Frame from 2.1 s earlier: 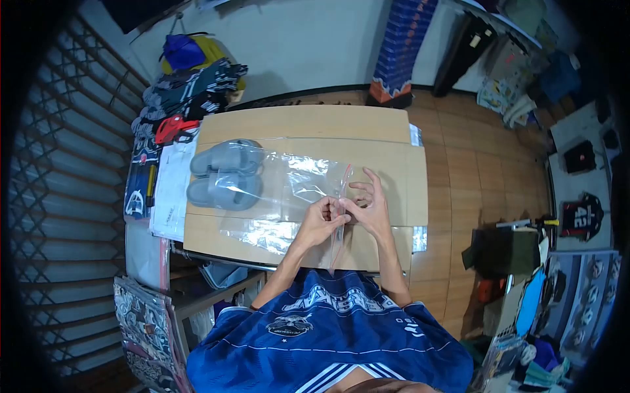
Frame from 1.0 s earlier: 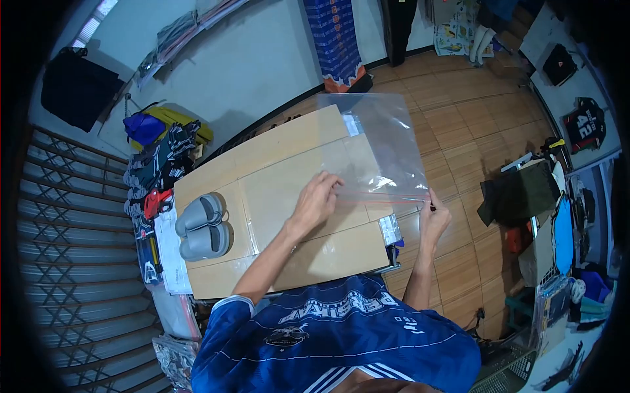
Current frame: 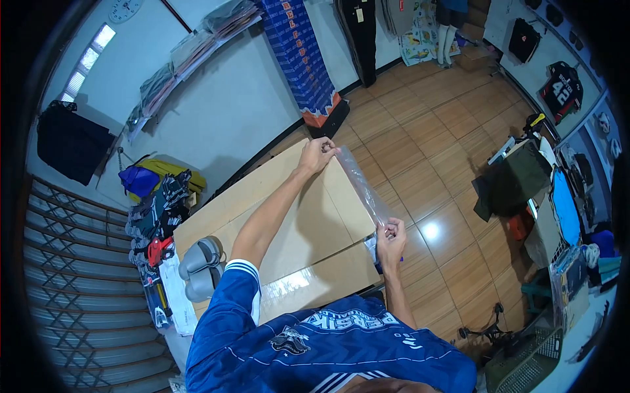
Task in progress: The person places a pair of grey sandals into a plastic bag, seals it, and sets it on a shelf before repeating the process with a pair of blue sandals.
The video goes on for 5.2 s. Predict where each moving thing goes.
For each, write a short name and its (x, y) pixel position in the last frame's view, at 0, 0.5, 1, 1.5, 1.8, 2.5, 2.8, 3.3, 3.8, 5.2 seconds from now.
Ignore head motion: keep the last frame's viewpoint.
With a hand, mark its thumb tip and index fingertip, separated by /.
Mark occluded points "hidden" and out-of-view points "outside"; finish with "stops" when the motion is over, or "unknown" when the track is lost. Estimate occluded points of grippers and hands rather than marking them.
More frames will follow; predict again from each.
pair of grey sandals: (202, 268) (202, 268) (202, 268) (202, 268) (202, 268) (206, 269) (211, 265) (244, 254) (257, 244) (262, 241)
clear plastic zip bag: (362, 189) (344, 201) (321, 217) (299, 231) (283, 239) (282, 239) (280, 240) (275, 244) (276, 244) (272, 241)
left hand: (338, 152)/(331, 150) (318, 164)/(315, 163) (268, 199)/(269, 195) (243, 213)/(245, 210) (223, 230)/(223, 219) (189, 290)/(182, 280) (195, 281)/(192, 275) (223, 271)/(220, 264) (238, 260)/(235, 254) (233, 286)/(215, 250)
right hand: (381, 224)/(389, 220) (360, 245)/(366, 244) (307, 273)/(312, 274) (274, 286)/(280, 288) (270, 285)/(275, 281) (252, 251)/(257, 248) (252, 247)/(257, 246) (242, 242)/(247, 240) stops

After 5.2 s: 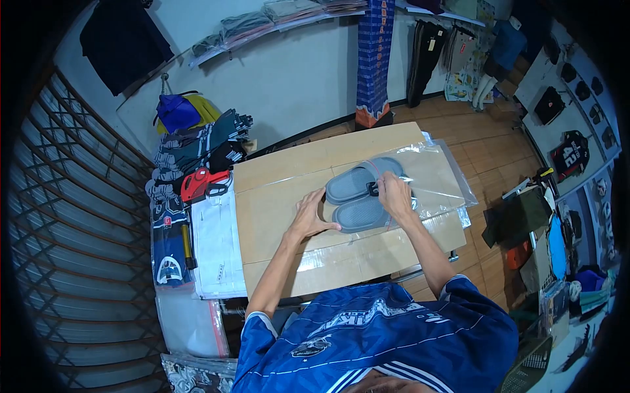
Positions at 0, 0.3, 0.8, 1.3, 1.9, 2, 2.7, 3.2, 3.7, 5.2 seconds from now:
pair of grey sandals: (366, 195) (370, 193) (406, 181) (432, 175) (432, 177) (427, 179) (431, 178) (498, 159) (477, 152) (405, 182)
clear plastic zip bag: (423, 181) (422, 181) (423, 177) (426, 178) (430, 178) (426, 178) (423, 180) (490, 161) (467, 158) (409, 196)
left hand: (340, 231)/(323, 188) (344, 230)/(326, 187) (378, 218)/(360, 177) (406, 206)/(390, 167) (410, 201)/(395, 175) (402, 201)/(390, 182) (389, 201)/(380, 193) (389, 200)/(381, 192) (387, 197)/(377, 191) (369, 247)/(370, 251)
right hand: (381, 181)/(384, 181) (381, 181)/(384, 180) (380, 188)/(384, 187) (423, 195)/(425, 192) (477, 175)/(477, 175) (468, 170)/(466, 171) (468, 163)/(464, 166) (531, 151)/(528, 154) (512, 132)/(510, 137) (450, 241)/(448, 245)

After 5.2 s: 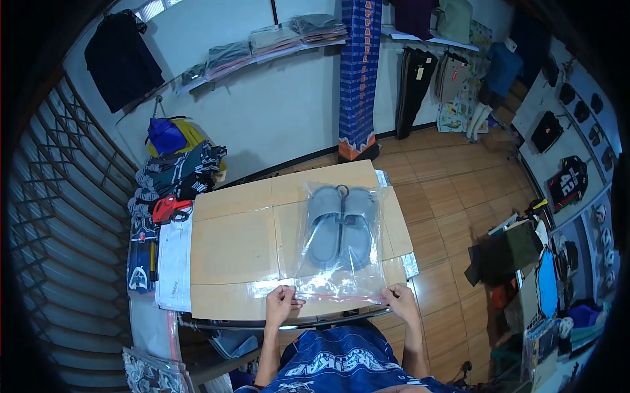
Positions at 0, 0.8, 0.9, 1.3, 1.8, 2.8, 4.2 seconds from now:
pair of grey sandals: (341, 226) (337, 235) stops
left hand: (291, 288)/(294, 292) (288, 292)/(292, 299) (288, 291)/(291, 299) (290, 293)/(294, 300) (293, 295)/(294, 302) (299, 294)/(303, 298) (310, 295)/(314, 301)
right hand: (384, 290)/(384, 294) (386, 300)/(383, 303) (385, 299)/(382, 303) (387, 299)/(382, 303) (383, 302)/(378, 304) (371, 303)/(369, 303) (362, 301)/(359, 303)

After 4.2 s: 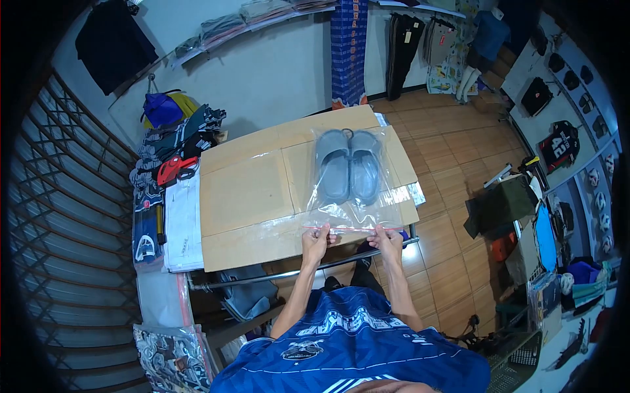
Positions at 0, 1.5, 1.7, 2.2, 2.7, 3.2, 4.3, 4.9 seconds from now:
pair of grey sandals: (348, 166) (348, 169) (349, 169) (349, 169) (349, 169) (381, 173) (499, 139) (440, 75)
clear plastic zip bag: (349, 180) (349, 182) (350, 182) (350, 182) (351, 183) (382, 183) (497, 146) (441, 81)
left hand: (327, 223)/(330, 231) (345, 225)/(345, 230) (345, 225)/(346, 232) (317, 228)/(321, 233) (297, 207)/(291, 206) (359, 202)/(355, 202) (482, 153)/(476, 149) (434, 92)/(427, 90)
right hand: (378, 224)/(375, 230) (366, 224)/(361, 230) (366, 224)/(361, 230) (395, 226)/(390, 231) (402, 199)/(408, 197) (405, 198)/(408, 192) (505, 171)/(504, 169) (457, 97)/(454, 95)

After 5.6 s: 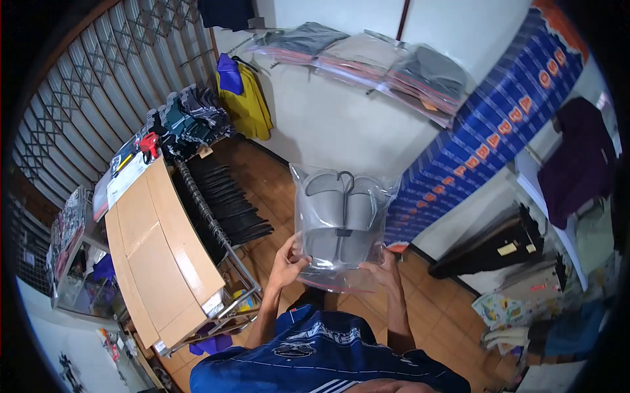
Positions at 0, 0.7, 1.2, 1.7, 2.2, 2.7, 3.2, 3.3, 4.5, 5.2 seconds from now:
pair of grey sandals: (341, 220) (294, 154) (262, 100) (245, 64) (269, 37) (278, 36) (280, 36) (280, 37) (277, 34) hidden
clear plastic zip bag: (341, 228) (292, 154) (261, 99) (247, 61) (270, 35) (279, 35) (281, 35) (282, 36) (278, 34) hidden
left hand: (311, 259)/(304, 234) (253, 140)/(258, 136) (228, 95)/(234, 96) (221, 62)/(221, 63) (240, 29)/(245, 28) (258, 30)/(252, 26) (264, 31)/(247, 27) (267, 32)/(251, 27) (278, 185)/(271, 193) (305, 298)/(303, 309)
right hand: (363, 262)/(368, 249) (324, 128)/(316, 127) (289, 82)/(286, 83) (268, 51)/(271, 48) (266, 30)/(275, 29) (261, 29)/(280, 30) (253, 44)/(266, 38) (252, 49)/(260, 45) (335, 170)/(337, 174) (288, 224)/(289, 226)

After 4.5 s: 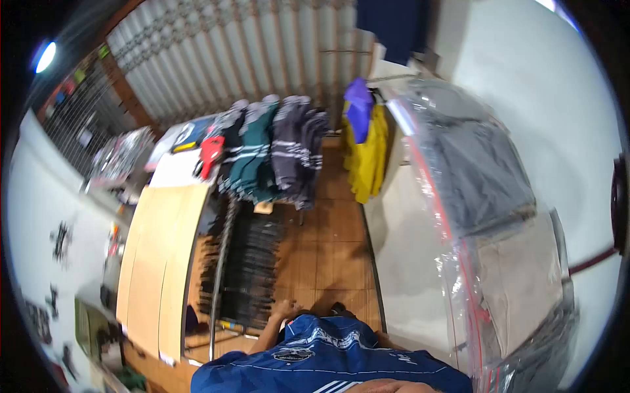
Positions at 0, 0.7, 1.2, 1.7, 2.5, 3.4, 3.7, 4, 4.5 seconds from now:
left hand: (302, 308)/(295, 303) outside/(238, 392) outside outside (130, 380)/(131, 381) (108, 324)/(110, 324) (102, 304)/(104, 305) (101, 296)/(102, 298) (107, 299)/(109, 300)
right hand: (376, 326)/(375, 329) (285, 340)/(286, 339) (241, 375)/(248, 371) (196, 364)/(197, 365) (153, 355)/(156, 355) (110, 293)/(113, 293) (122, 303)/(123, 305) (112, 299)/(115, 301) (103, 292)/(107, 293)

